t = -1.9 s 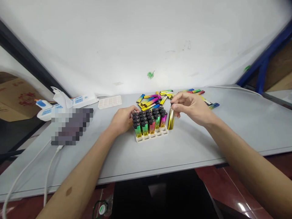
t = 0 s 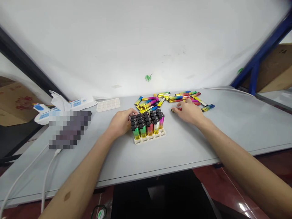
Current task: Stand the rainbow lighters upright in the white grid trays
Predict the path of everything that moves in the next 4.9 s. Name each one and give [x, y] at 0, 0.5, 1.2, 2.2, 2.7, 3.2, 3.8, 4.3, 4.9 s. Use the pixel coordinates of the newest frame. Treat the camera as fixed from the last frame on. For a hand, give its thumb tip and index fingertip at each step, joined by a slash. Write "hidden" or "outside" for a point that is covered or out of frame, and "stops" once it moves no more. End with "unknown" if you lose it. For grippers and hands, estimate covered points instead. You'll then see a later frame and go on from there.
red-gold lighter: [176, 109] [172, 111] [174, 101] [181, 103] [179, 104] [172, 114] [163, 125] stops
red-gold lighter: [193, 104] [193, 104] [193, 104] [193, 104] [193, 104] [193, 104] [193, 104] [186, 106] [182, 107]
right hand: [173, 108]/[176, 108] [171, 113]/[168, 107] [171, 98]/[171, 104] [179, 93]/[182, 107] [177, 94]/[180, 108] [169, 106]/[173, 113] [163, 125]/[167, 120] [181, 100]/[187, 102] [178, 108]/[183, 102]

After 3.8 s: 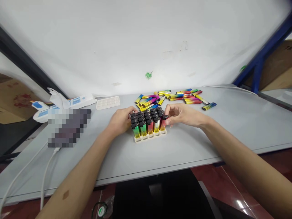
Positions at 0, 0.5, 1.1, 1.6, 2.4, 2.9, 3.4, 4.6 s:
red-gold lighter: [193, 102] [187, 104] [184, 105] [178, 107] [173, 101] [180, 103] [180, 102] [136, 136]
right hand: [164, 123]/[168, 118] [182, 98]/[188, 101] [179, 106]/[184, 100] [172, 107]/[181, 106] [171, 99]/[171, 105] [177, 94]/[181, 106] [178, 92]/[180, 106] [139, 139]/[138, 135]

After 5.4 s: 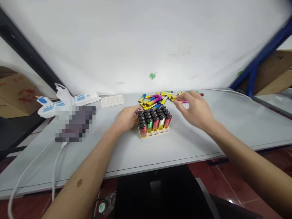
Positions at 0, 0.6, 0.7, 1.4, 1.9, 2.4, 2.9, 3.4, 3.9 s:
silver-gold lighter: [196, 100] [194, 100] [194, 100] [178, 100] [179, 105] [183, 102] [184, 101] [184, 103] [176, 103]
right hand: [176, 102]/[176, 100] [193, 101]/[192, 99] [194, 101]/[193, 98] [178, 101]/[178, 94] [176, 103]/[179, 104] [180, 96]/[190, 105] [181, 94]/[190, 105] [183, 92]/[184, 106] [180, 99]/[181, 101]

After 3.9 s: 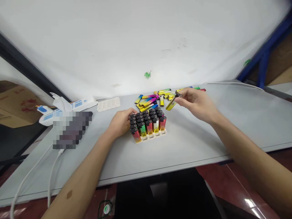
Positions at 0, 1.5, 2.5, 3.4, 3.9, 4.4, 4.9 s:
silver-gold lighter: [172, 103] [143, 133] stops
blue-gold lighter: hidden [208, 105] hidden [183, 100] [179, 102] [160, 122] [152, 131]
right hand: [175, 99]/[177, 100] [204, 104]/[211, 100] unknown

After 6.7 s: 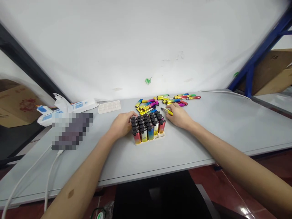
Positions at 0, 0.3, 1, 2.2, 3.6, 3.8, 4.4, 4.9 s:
silver-gold lighter: [167, 111] [170, 109] hidden [175, 107] [157, 132] stops
magenta-gold lighter: [181, 105] [181, 105] [181, 105] [181, 105] [181, 105] [181, 105] [181, 105] [176, 107]

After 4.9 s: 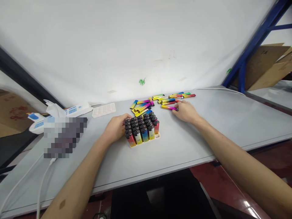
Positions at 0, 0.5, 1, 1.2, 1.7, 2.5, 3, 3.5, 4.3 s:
magenta-gold lighter: [169, 108] [174, 107] [173, 106] [174, 103] [178, 104] [175, 106] [167, 122] [160, 129] [157, 131]
left hand: [127, 126]/[133, 122] [127, 127]/[132, 122] [127, 126]/[132, 122] [127, 127]/[132, 122] [127, 126]/[132, 122] [127, 127]/[132, 122] [127, 126]/[132, 122] [128, 127]/[132, 122] [127, 113]/[129, 116]
right hand: [174, 111]/[175, 108] [169, 100]/[171, 101] [166, 99]/[169, 102] [170, 95]/[171, 106] [175, 97]/[178, 107] [172, 95]/[176, 109] [165, 115]/[167, 118] [160, 127]/[164, 123] [160, 138]/[162, 129]

